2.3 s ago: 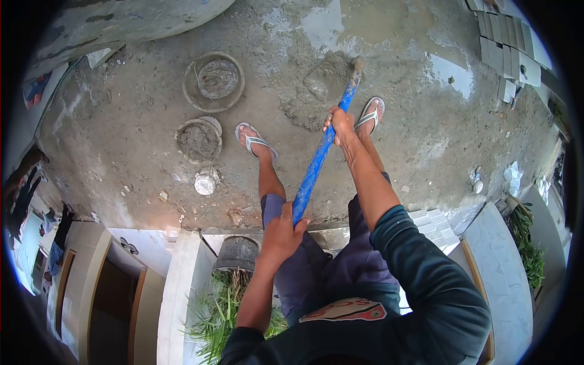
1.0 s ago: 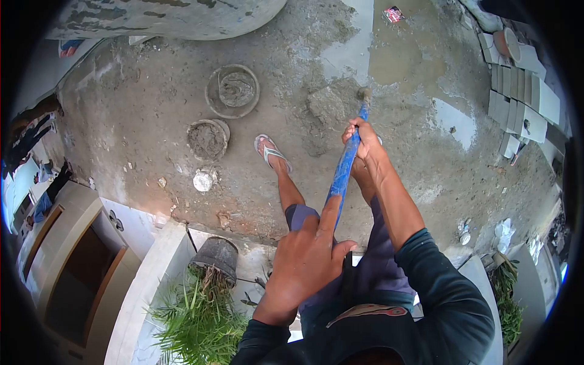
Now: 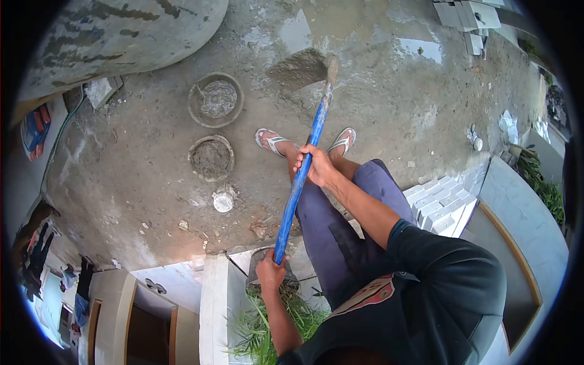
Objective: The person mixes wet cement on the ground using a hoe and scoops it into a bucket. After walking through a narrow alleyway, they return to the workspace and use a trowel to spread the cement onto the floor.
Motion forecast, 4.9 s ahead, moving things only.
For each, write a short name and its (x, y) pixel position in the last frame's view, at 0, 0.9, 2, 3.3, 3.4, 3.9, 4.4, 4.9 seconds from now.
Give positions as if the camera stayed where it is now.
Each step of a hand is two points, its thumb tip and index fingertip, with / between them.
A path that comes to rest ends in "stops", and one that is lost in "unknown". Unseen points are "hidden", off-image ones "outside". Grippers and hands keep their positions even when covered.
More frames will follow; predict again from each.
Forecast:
blue-handled hoe: (311, 146) (369, 127) (283, 125) (290, 32) (268, 35) (283, 97) (296, 69) (301, 110)
left hand: (287, 255)/(277, 252) (333, 168)/(328, 154) (278, 295)/(254, 275) (307, 147)/(296, 145) (310, 134)/(301, 133) (362, 184)/(356, 192) (341, 159)/(331, 168) (311, 206)/(299, 212)
right hand: (301, 147)/(302, 148) (369, 137)/(371, 139) (275, 123)/(281, 129) (296, 38)/(299, 41) (278, 35)/(280, 38) (288, 104)/(294, 109) (297, 64)/(300, 68) (293, 105)/(293, 109)

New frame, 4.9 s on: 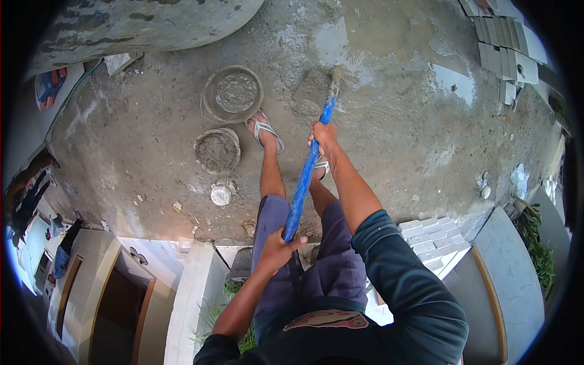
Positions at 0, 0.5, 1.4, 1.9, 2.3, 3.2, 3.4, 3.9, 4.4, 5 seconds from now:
blue-handled hoe: (318, 141) (322, 131) (268, 156) (328, 139) (363, 81) (362, 80) (362, 80) (362, 80) (362, 80) hidden
bucket full of cement mortar: (217, 151) (217, 151) (217, 151) (217, 151) (217, 151) (217, 151) (217, 151) (217, 151) (203, 156) (145, 116)
left hand: (305, 235)/(292, 237) (322, 233)/(310, 235) (204, 258)/(199, 254) (266, 264)/(255, 240) (241, 267)/(235, 261) (271, 286)/(268, 281) (278, 278)/(277, 273) (278, 308)/(280, 305) (317, 288)/(320, 286) (178, 250)/(178, 249)
right hand: (312, 121)/(311, 125) (322, 120)/(321, 124) (229, 176)/(235, 172) (305, 128)/(307, 131) (400, 98)/(388, 87) (324, 184)/(323, 180) (261, 184)/(264, 180) (208, 155)/(212, 148) (191, 157)/(194, 160) (117, 130)/(129, 119)

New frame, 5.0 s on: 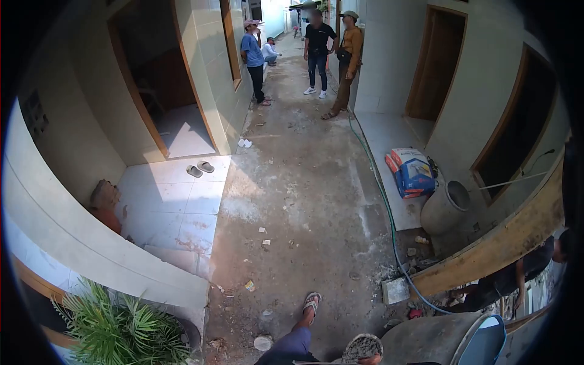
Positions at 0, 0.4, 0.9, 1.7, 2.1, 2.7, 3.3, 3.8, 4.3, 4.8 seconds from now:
bucket full of cement mortar: (362, 349) hidden hidden (352, 146) (331, 124) (315, 96) (310, 81) (308, 73) (308, 67) (308, 62)
left hand: (262, 346)/(262, 346) (250, 263)/(250, 265) (288, 197)/(287, 198) (281, 122)/(280, 124) (275, 115)/(275, 116) (266, 103)/(266, 103) (270, 79)/(270, 80) (272, 70)/(272, 71) (275, 59)/(275, 59) (277, 59)/(277, 60)
right hand: (370, 345)/(368, 344) (393, 282)/(384, 283) (398, 222)/(390, 225) (362, 137)/(357, 140) (338, 116)/(334, 119) (320, 89)/(317, 92) (311, 81)/(308, 83) (313, 68)/(310, 69) (311, 61)/(308, 62) (310, 59)/(308, 60)

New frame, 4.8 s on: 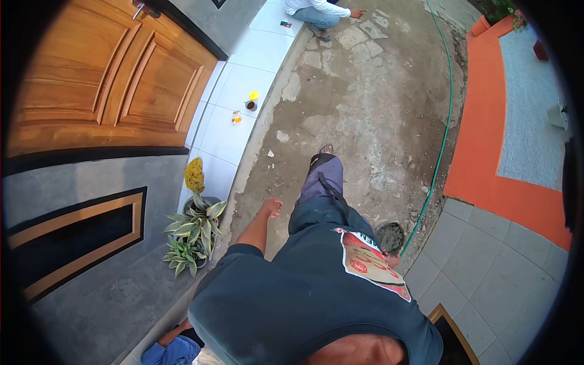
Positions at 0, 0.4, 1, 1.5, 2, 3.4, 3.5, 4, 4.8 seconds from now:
bucket full of cement mortar: (390, 238) (417, 158) (429, 75) (437, 25) hidden outside outside outside outside
left hand: (280, 203)/(281, 203) (323, 79)/(323, 81) (354, 33)/(354, 35) outside outside outside outside outside outside
right hand: (397, 252)/(389, 253) (431, 170)/(424, 171) (442, 77)/(439, 75) (449, 24)/(444, 24) outside outside outside outside outside

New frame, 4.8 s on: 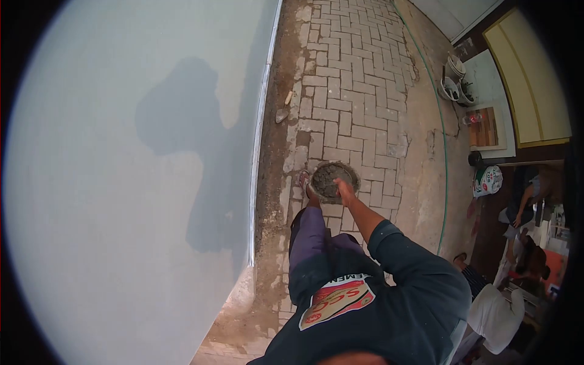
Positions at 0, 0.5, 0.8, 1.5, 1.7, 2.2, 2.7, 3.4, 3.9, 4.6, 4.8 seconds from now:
bucket full of cement mortar: (333, 182) (305, 140) (300, 134) (299, 134) (299, 134) (299, 134) hidden hidden hidden hidden hidden
wooden-handled trowel: (284, 110) (284, 110) (284, 110) (298, 106) (332, 98) (365, 111) (338, 258) outside outside outside outside
left hand: (300, 307)/(301, 304) (293, 210)/(294, 211) (324, 179)/(325, 187) (361, 164)/(364, 173) (370, 174)/(373, 182) (409, 231)/(407, 232) outside outside unknown
right hand: (335, 178)/(337, 184) (300, 144)/(304, 149) (298, 127)/(305, 131) (314, 106)/(312, 103) (341, 101)/(342, 98) (370, 118)/(368, 116) (312, 231)/(310, 227) outside outside outside outside

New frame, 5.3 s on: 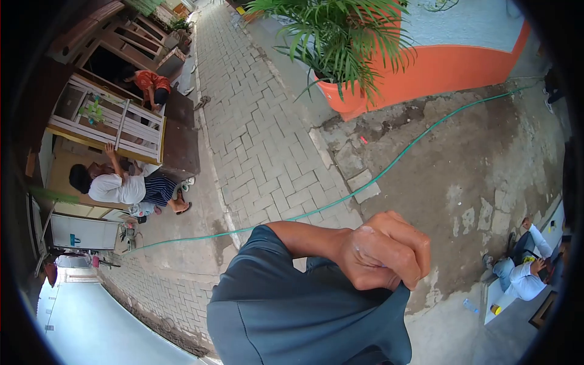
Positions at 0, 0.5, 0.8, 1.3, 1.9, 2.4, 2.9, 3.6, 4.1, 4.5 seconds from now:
wooden-handled trowel: (421, 312) (468, 280) (459, 281) (490, 234) (536, 195) (552, 181) (551, 194) hidden hidden hidden
left hand: (411, 286)/(412, 282) (559, 174)/(559, 165) (556, 119)/(556, 117) unknown
right hand: (387, 310)/(384, 312) (460, 284)/(457, 290) (453, 285)/(450, 290) (485, 237)/(482, 239) (534, 193)/(533, 195) (550, 178)/(549, 179) (550, 187)/(549, 190) unknown

